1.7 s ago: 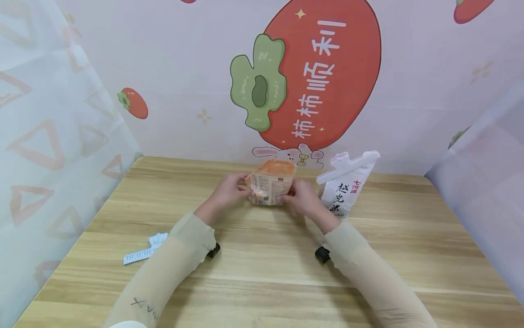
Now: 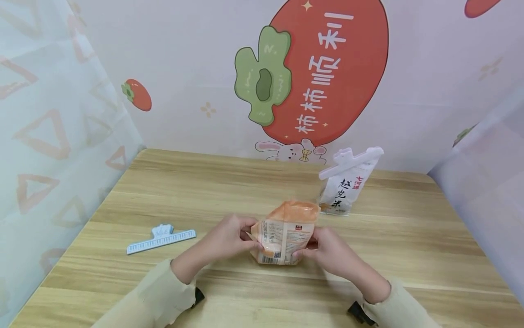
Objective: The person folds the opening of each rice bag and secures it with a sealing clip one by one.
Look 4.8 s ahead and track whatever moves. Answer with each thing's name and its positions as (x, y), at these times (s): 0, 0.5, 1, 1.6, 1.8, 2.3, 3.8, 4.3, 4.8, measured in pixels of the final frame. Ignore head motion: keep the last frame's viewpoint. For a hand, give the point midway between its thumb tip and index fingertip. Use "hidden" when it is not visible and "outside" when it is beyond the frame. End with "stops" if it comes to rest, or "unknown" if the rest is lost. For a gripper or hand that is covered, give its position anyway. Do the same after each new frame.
orange rice bag: (284, 234) (284, 241) (283, 242) (282, 244) stops
left hand: (265, 243) (265, 248) (264, 249) (259, 239) (258, 238) (256, 238) (260, 239) (268, 234) (267, 234)
right hand: (292, 249) (291, 258) (291, 258) (296, 222) (285, 212) (269, 230) (278, 228) stops

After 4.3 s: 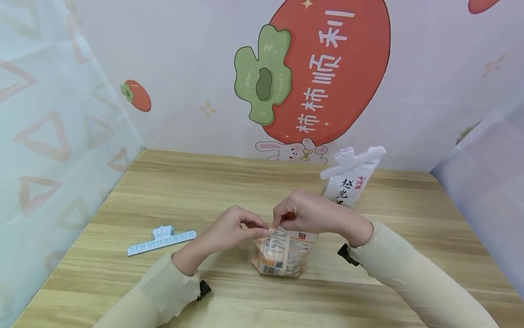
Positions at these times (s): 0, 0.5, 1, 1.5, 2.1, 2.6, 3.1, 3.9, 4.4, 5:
left hand: (269, 235) (268, 235) (266, 238) (266, 242) (284, 229) (284, 234) (284, 234) (292, 227) (284, 236) (269, 243)
right hand: (278, 229) (279, 228) (290, 220) (289, 222) (290, 224) (294, 227) (295, 229) (295, 226) stops

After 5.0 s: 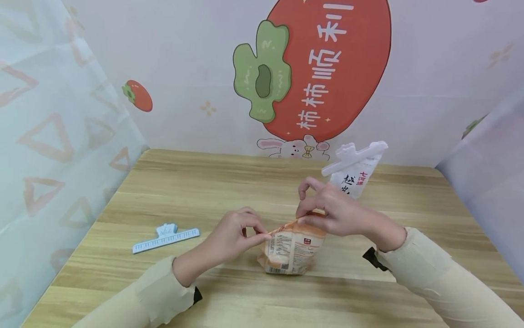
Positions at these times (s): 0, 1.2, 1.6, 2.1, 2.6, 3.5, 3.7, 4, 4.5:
blue sealing clip: (166, 239) (166, 239) (166, 239) (166, 239) (165, 238) (167, 232) (168, 233) (179, 230) (207, 234)
left hand: (270, 241) (264, 246) (252, 239) (174, 212) (165, 225) (162, 227) (168, 227) (177, 228) (208, 233)
right hand: (299, 223) (285, 237) (285, 238) (285, 238) (285, 236) stops

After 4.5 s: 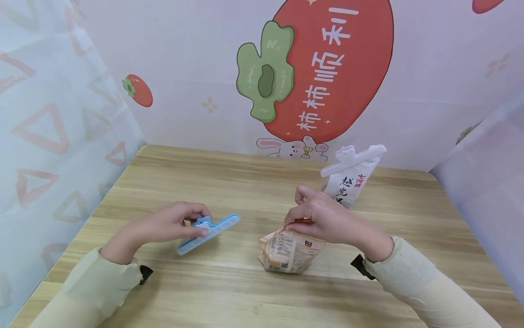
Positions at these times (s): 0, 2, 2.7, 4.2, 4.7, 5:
blue sealing clip: (208, 232) (238, 247) (243, 246) (252, 244) (261, 244) (266, 243)
left hand: (208, 231) (237, 252) (242, 249) (251, 247) (259, 246) (264, 244)
right hand: (286, 232) (286, 236) (284, 237) (299, 232) (298, 236) (297, 237)

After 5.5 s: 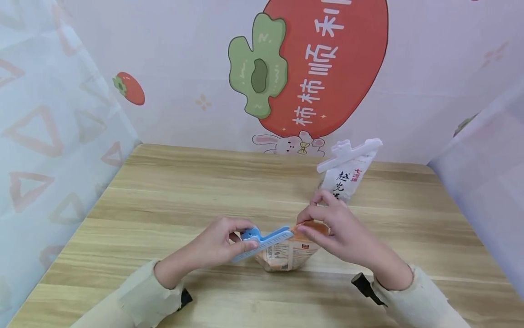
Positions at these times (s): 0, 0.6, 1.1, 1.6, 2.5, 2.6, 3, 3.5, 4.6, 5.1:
blue sealing clip: (262, 241) (266, 240) (268, 242) (271, 241) (277, 240) (278, 239) (282, 237) (283, 232) (280, 229) (281, 227)
left hand: (260, 245) (265, 243) (267, 245) (269, 244) (274, 242) (275, 242) (279, 240) (278, 234) (264, 247) (268, 248)
right hand: (296, 234) (296, 233) (301, 237) (301, 232) (310, 231) (311, 230) (312, 228) (307, 229) (307, 249) (306, 258)

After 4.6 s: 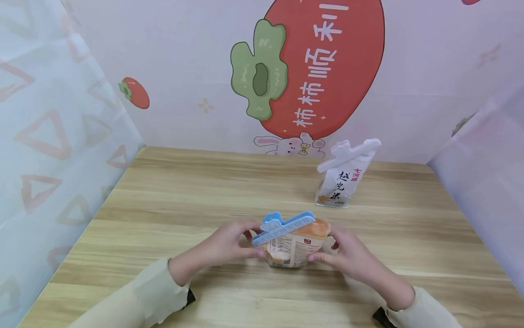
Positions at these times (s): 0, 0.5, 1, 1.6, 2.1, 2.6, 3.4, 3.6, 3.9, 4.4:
orange rice bag: (295, 243) (295, 243) (292, 238) (285, 220) (276, 202) (270, 188) (268, 175) (268, 175) (268, 175) hidden
blue sealing clip: (282, 227) (283, 225) (281, 221) (273, 203) (264, 185) (259, 173) (258, 159) (259, 159) (257, 159) hidden
left hand: (267, 245) (270, 246) (268, 240) (260, 223) (253, 206) (248, 192) (249, 178) stops
right hand: (308, 247) (308, 255) (305, 250) (296, 232) (287, 212) (280, 198) (277, 183) stops

